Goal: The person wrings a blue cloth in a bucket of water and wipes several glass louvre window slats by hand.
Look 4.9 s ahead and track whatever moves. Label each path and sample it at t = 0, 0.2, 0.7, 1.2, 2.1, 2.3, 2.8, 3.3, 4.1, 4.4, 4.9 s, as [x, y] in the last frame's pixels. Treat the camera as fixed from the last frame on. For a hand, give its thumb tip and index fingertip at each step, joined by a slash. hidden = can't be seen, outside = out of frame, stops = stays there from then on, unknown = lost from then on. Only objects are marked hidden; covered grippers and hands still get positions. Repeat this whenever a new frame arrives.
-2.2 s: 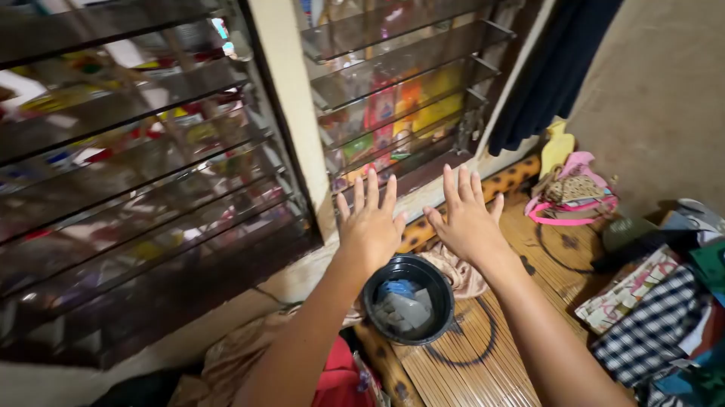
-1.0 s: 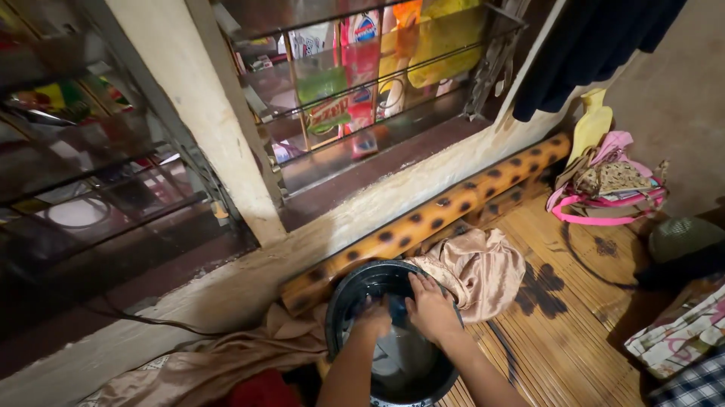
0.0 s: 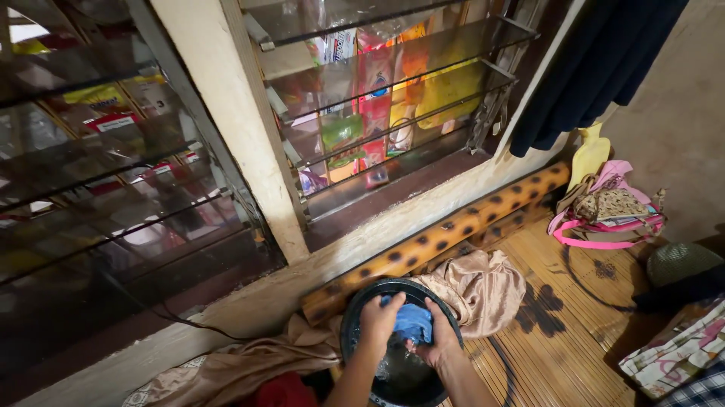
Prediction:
blue cloth: [412, 321] [413, 320] [428, 306] [424, 306] [221, 263] hidden hidden hidden hidden hidden hidden
left hand: [403, 292]/[398, 295] [390, 295]/[400, 298] [408, 282]/[413, 280] [417, 284]/[426, 292] [321, 208]/[332, 210] [182, 182]/[197, 178] outside outside outside outside outside
right hand: [428, 298]/[413, 309] [432, 292]/[417, 301] [425, 278]/[423, 305] [439, 276]/[428, 298] [401, 194]/[372, 199] [314, 158]/[308, 164] outside outside outside outside outside

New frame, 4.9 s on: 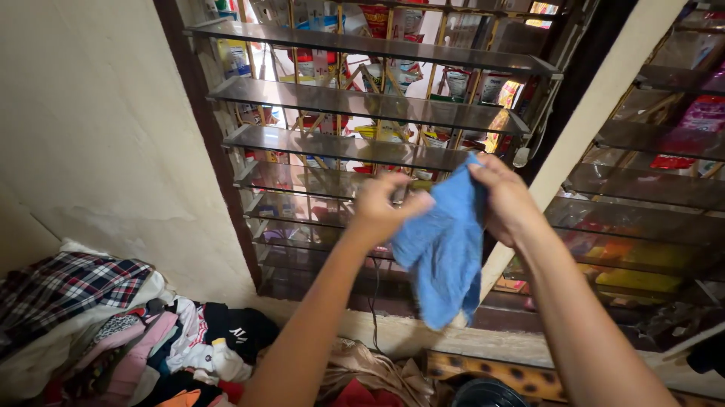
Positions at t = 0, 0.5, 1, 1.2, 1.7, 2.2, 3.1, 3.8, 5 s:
blue cloth: [445, 243] [428, 179] [386, 150] [391, 160] [469, 156] [484, 157] [453, 156] [267, 138] [413, 189]
left hand: [427, 202]/[401, 176] [375, 168]/[365, 154] [413, 168]/[377, 128] [408, 154]/[392, 140] [494, 163]/[490, 151] [516, 175]/[509, 157] [463, 165]/[464, 151] [281, 141]/[274, 123] [436, 201]/[428, 184]
right hand: [472, 164]/[469, 166] [499, 141]/[495, 145] [511, 164]/[504, 159] [523, 166]/[517, 158] [553, 159]/[544, 144] [542, 155]/[534, 141] [528, 153]/[519, 139] [499, 154]/[490, 143] [515, 171]/[506, 160]

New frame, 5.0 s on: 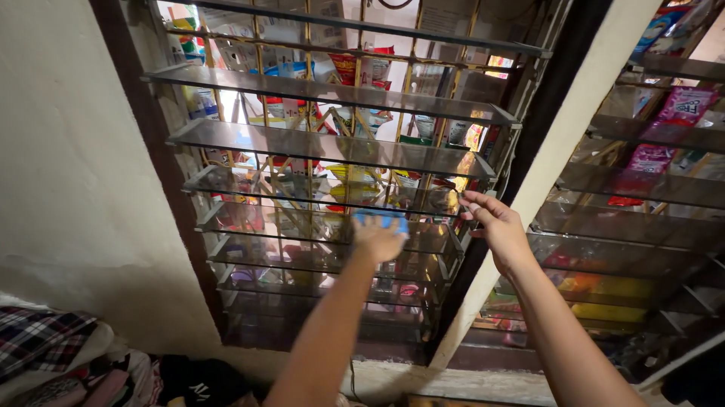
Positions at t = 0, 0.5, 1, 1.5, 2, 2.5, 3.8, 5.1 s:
blue cloth: [381, 223] [438, 239] [433, 241] [440, 251] [435, 253] [437, 239] [451, 170] [430, 178]
left hand: [404, 235]/[396, 217] [435, 249]/[438, 243] [410, 216]/[427, 215] [409, 216]/[414, 217] [424, 193]/[421, 211] [400, 193]/[395, 187] [482, 161]/[473, 151] [461, 165]/[456, 158]
right hand: [475, 206]/[466, 194] [469, 216]/[460, 205] [478, 222]/[466, 217] [474, 236]/[474, 233] [458, 241]/[455, 245] [502, 196]/[489, 206] [523, 168]/[517, 156] [482, 183]/[465, 156]

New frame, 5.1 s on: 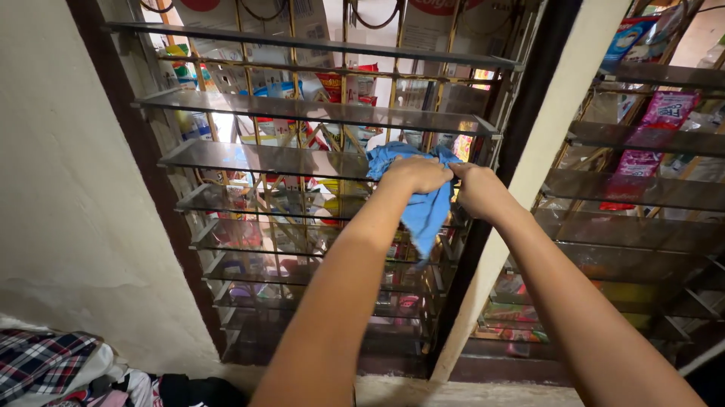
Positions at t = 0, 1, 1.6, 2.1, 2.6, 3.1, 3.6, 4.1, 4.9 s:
blue cloth: [419, 187] [396, 177] [345, 180] [305, 171] [247, 153] [228, 155] [232, 181] [330, 195] [434, 189]
left hand: [448, 173]/[444, 166] [415, 162]/[412, 155] [349, 167]/[351, 157] [321, 175]/[326, 156] [257, 139]/[245, 141] [228, 147]/[232, 129] [231, 173]/[228, 162] [346, 183]/[349, 175] [478, 177]/[468, 167]
right hand: [469, 190]/[452, 164] [409, 145]/[406, 152] [347, 149]/[350, 148] [314, 163]/[323, 154] [311, 178]/[322, 155] [312, 185]/[321, 157] [309, 184]/[319, 158] [349, 194]/[350, 172] [492, 210]/[493, 189]

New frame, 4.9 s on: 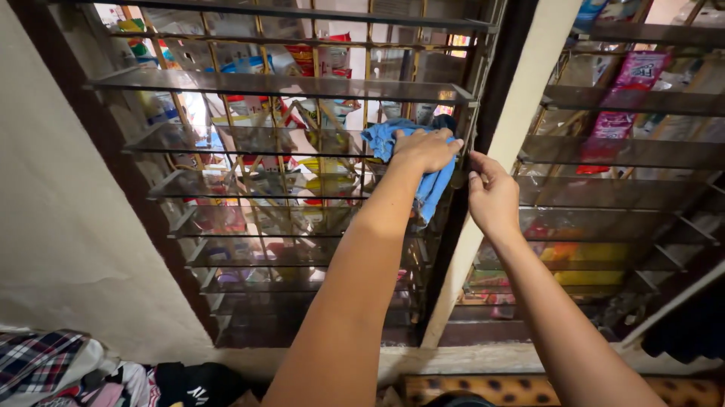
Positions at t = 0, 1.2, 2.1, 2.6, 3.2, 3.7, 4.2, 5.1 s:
blue cloth: [417, 156] [402, 239] [445, 187] [439, 165] [413, 152] [365, 151] [343, 180] [321, 199]
left hand: [459, 141]/[450, 133] [429, 240]/[432, 222] [469, 215]/[475, 172] [464, 186]/[471, 157] [452, 158]/[446, 140] [393, 161]/[393, 139] [362, 201]/[365, 177] [327, 202]/[336, 185]
right hand: [473, 172]/[474, 152] [446, 246]/[444, 226] [481, 236]/[481, 214] [493, 232]/[495, 209] [468, 216]/[469, 192] [427, 194]/[428, 173] [375, 208]/[374, 183] [369, 222]/[367, 201]

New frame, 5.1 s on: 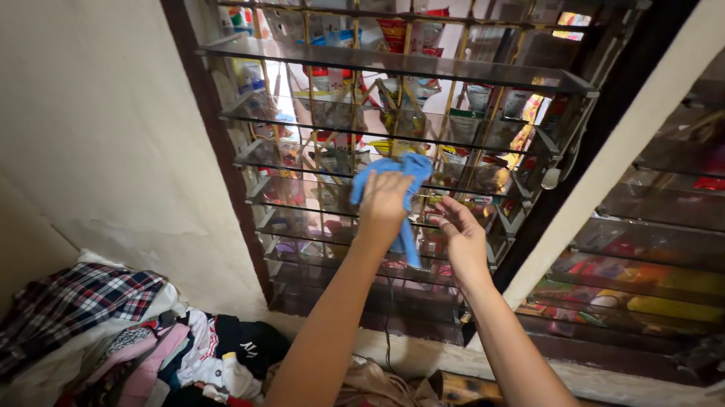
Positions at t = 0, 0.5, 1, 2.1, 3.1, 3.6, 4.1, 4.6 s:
blue cloth: [393, 190] [406, 163] [482, 67] [508, 111] [509, 131] [467, 112] [440, 120] [365, 95]
left hand: [399, 194]/[411, 177] [406, 171]/[422, 145] [505, 77]/[534, 39] [553, 79]/[530, 84] [562, 101]/[575, 91] [508, 84]/[492, 85] [483, 99]/[471, 100] [397, 65]/[381, 67]
right hand: [442, 221]/[441, 197] [433, 178]/[437, 149] [512, 132]/[521, 94] [583, 125]/[575, 98] [598, 94]/[589, 76] [535, 93]/[527, 71] [507, 79]/[497, 62] [476, 90]/[465, 74]

